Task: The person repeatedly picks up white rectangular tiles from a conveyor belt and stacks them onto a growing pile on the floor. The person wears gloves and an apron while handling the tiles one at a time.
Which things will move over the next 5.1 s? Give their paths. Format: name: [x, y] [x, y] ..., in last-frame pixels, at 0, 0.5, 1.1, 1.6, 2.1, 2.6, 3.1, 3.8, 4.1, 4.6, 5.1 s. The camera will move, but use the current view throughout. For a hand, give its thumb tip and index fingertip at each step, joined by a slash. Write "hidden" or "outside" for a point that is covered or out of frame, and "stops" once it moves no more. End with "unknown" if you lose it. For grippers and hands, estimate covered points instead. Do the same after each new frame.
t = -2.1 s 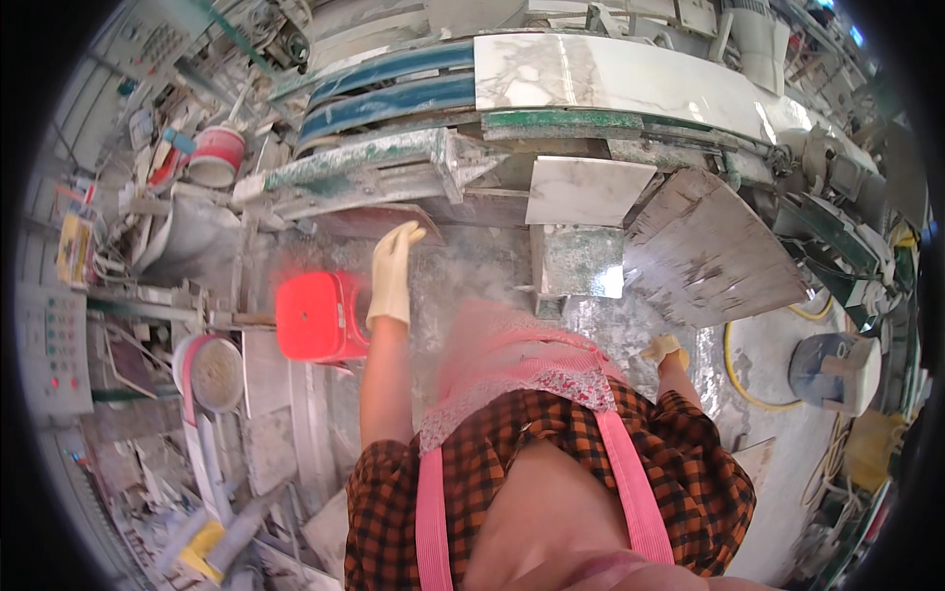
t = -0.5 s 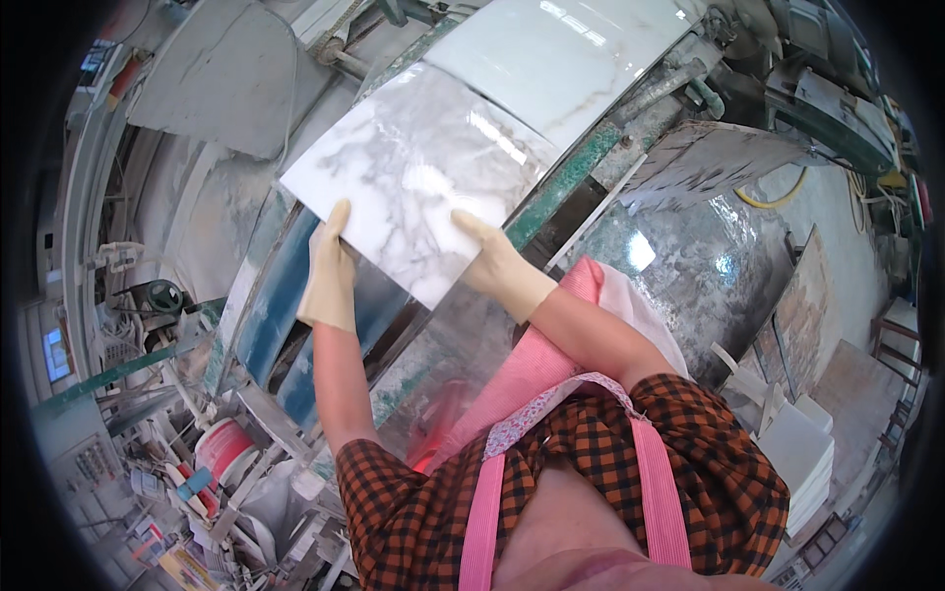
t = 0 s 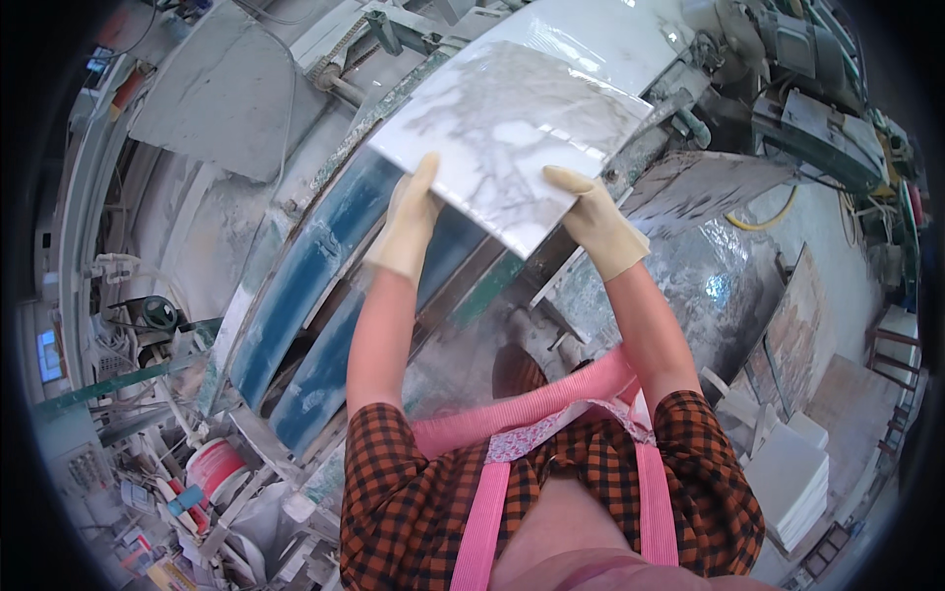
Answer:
white marble tile with heavy grey veins: [511, 140] [630, 150] [735, 383] [680, 431] [703, 410] [709, 387] [680, 465] [665, 507] [723, 408] [813, 409] [798, 428]
white marble tile with faint veins: [591, 35] [492, 91] [518, 102] [522, 108] [524, 75] [609, 143] [790, 327] [828, 272] [843, 268] [844, 292] [833, 317]
left hand: [430, 155]/[441, 146] [475, 136]/[459, 149] [471, 140]/[461, 152] [453, 133]/[446, 133] [432, 71]/[437, 61] [482, 79]/[477, 84] [797, 305]/[789, 291] [836, 269]/[831, 270] [851, 266]/[850, 262] [860, 288]/[855, 286] [847, 307]/[843, 304]
right hand: [551, 172]/[538, 155] [668, 211]/[658, 190] [728, 408]/[729, 395] [673, 451]/[675, 451] [697, 418]/[704, 416] [713, 398]/[714, 391] [684, 470]/[682, 465] [662, 497]/[652, 503] [727, 413]/[719, 416] [813, 416]/[809, 419] [801, 440]/[800, 439]

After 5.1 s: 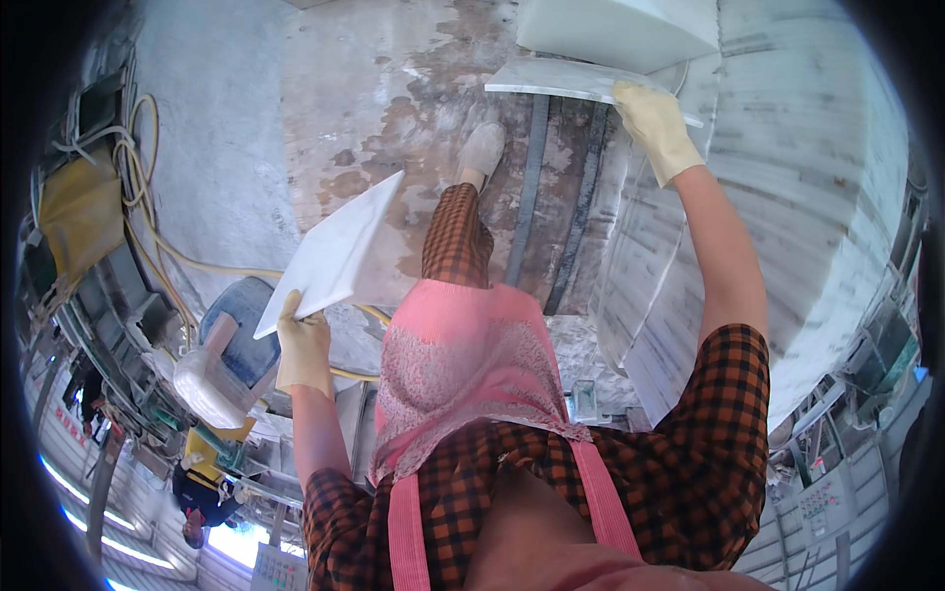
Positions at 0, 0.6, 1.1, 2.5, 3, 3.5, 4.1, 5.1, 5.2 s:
white marble tile with heavy grey veins: [588, 84] [607, 67] [607, 35] [611, 44] hidden hidden hidden hidden hidden
white marble tile with faint veins: [332, 256] [327, 247] [347, 212] [592, 93] [607, 66] [608, 80] [605, 41] stops
left hand: [294, 292]/[297, 281] [294, 277]/[297, 269] [309, 234]/[310, 227] [625, 103]/[627, 101] [581, 129]/[582, 134] [571, 132]/[576, 135] [566, 100]/[574, 104] [474, 9]/[478, 6] [488, 9]/[495, 4]
right hand: [628, 97]/[626, 99] [639, 72]/[643, 67] [666, 31]/[680, 11] [663, 115]/[653, 107] [669, 78]/[653, 81] [633, 82]/[621, 81] [667, 98]/[663, 89] [835, 301]/[850, 264] [837, 302]/[852, 265]

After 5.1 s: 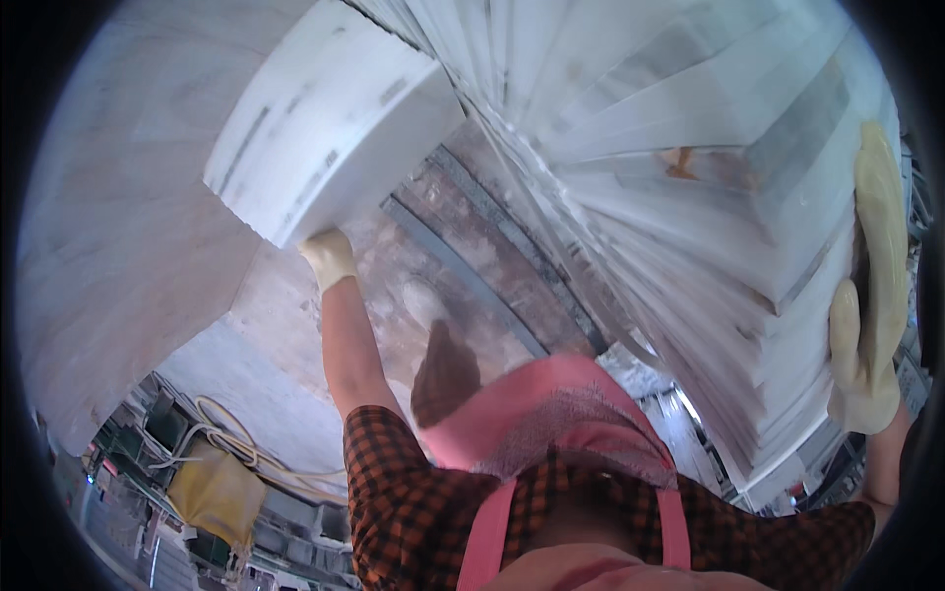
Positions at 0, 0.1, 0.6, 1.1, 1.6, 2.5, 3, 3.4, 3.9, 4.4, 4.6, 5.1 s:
left hand: [301, 225]/[304, 212] [305, 220]/[307, 205] [255, 243]/[280, 228] [267, 205]/[278, 201] [461, 435]/[443, 417] [453, 471]/[445, 459] [479, 505]/[465, 489] [505, 482]/[505, 474] [516, 481]/[515, 476] [573, 422]/[560, 415] [646, 388]/[631, 380] [750, 281]/[738, 275]
right hand: [848, 277]/[848, 178] [852, 279]/[852, 177] [853, 262]/[851, 145] [850, 260]/[852, 160] [840, 232]/[864, 140] [700, 402]/[702, 392] [691, 372]/[691, 369] [705, 391]/[701, 387] [725, 409]/[724, 397] [726, 412]/[726, 406] [731, 406]/[729, 401] [710, 429]/[704, 425]

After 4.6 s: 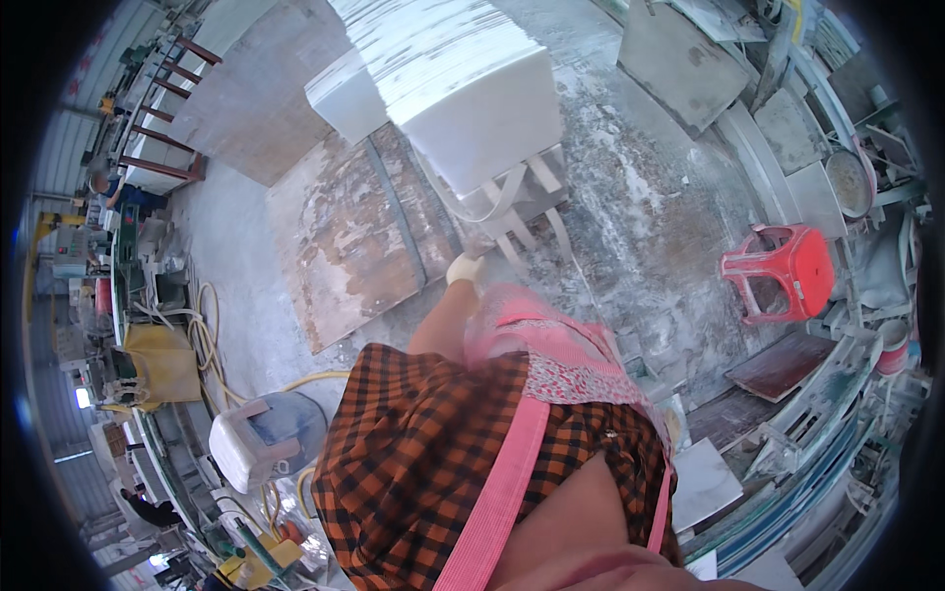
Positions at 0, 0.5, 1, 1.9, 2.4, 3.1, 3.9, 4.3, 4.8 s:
left hand: [482, 258]/[475, 259] [616, 198]/[607, 200] [755, 211]/[749, 211] [814, 462]/[809, 467] [780, 480]/[778, 490] stops
right hand: [664, 413]/[666, 414] [632, 444]/[627, 444] [620, 422]/[613, 422] [645, 366]/[637, 358] [692, 245]/[685, 240] [680, 283]/[670, 281] [690, 264]/[680, 261] stops

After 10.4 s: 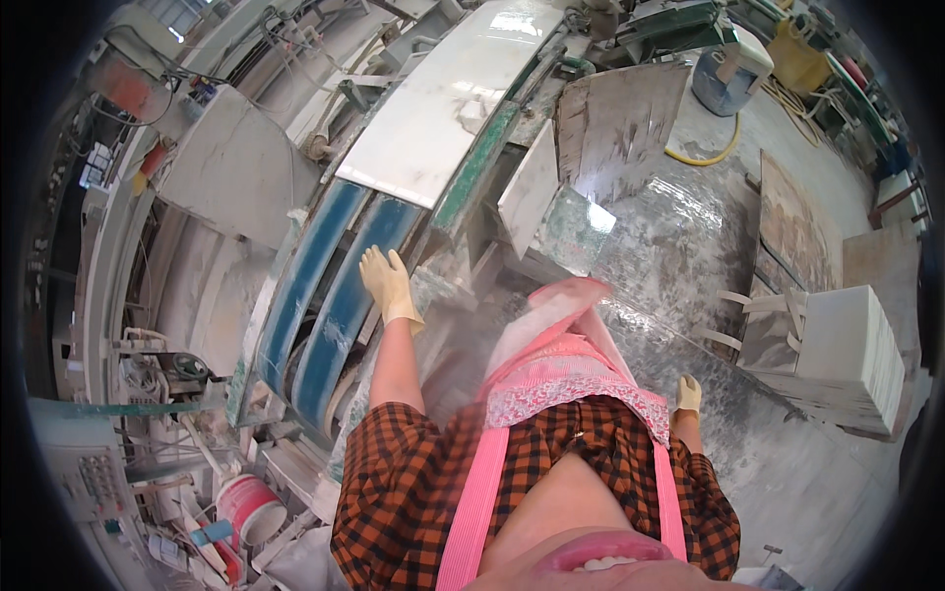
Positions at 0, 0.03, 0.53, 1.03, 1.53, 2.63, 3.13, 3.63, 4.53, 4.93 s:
right hand: [681, 378]/[681, 374] [683, 375]/[682, 372] [700, 366]/[702, 364] [685, 376]/[687, 375] [686, 370]/[687, 369] [686, 359]/[688, 356] [685, 362]/[685, 359] [684, 361]/[684, 358] [689, 359]/[689, 357] [698, 351]/[695, 348]

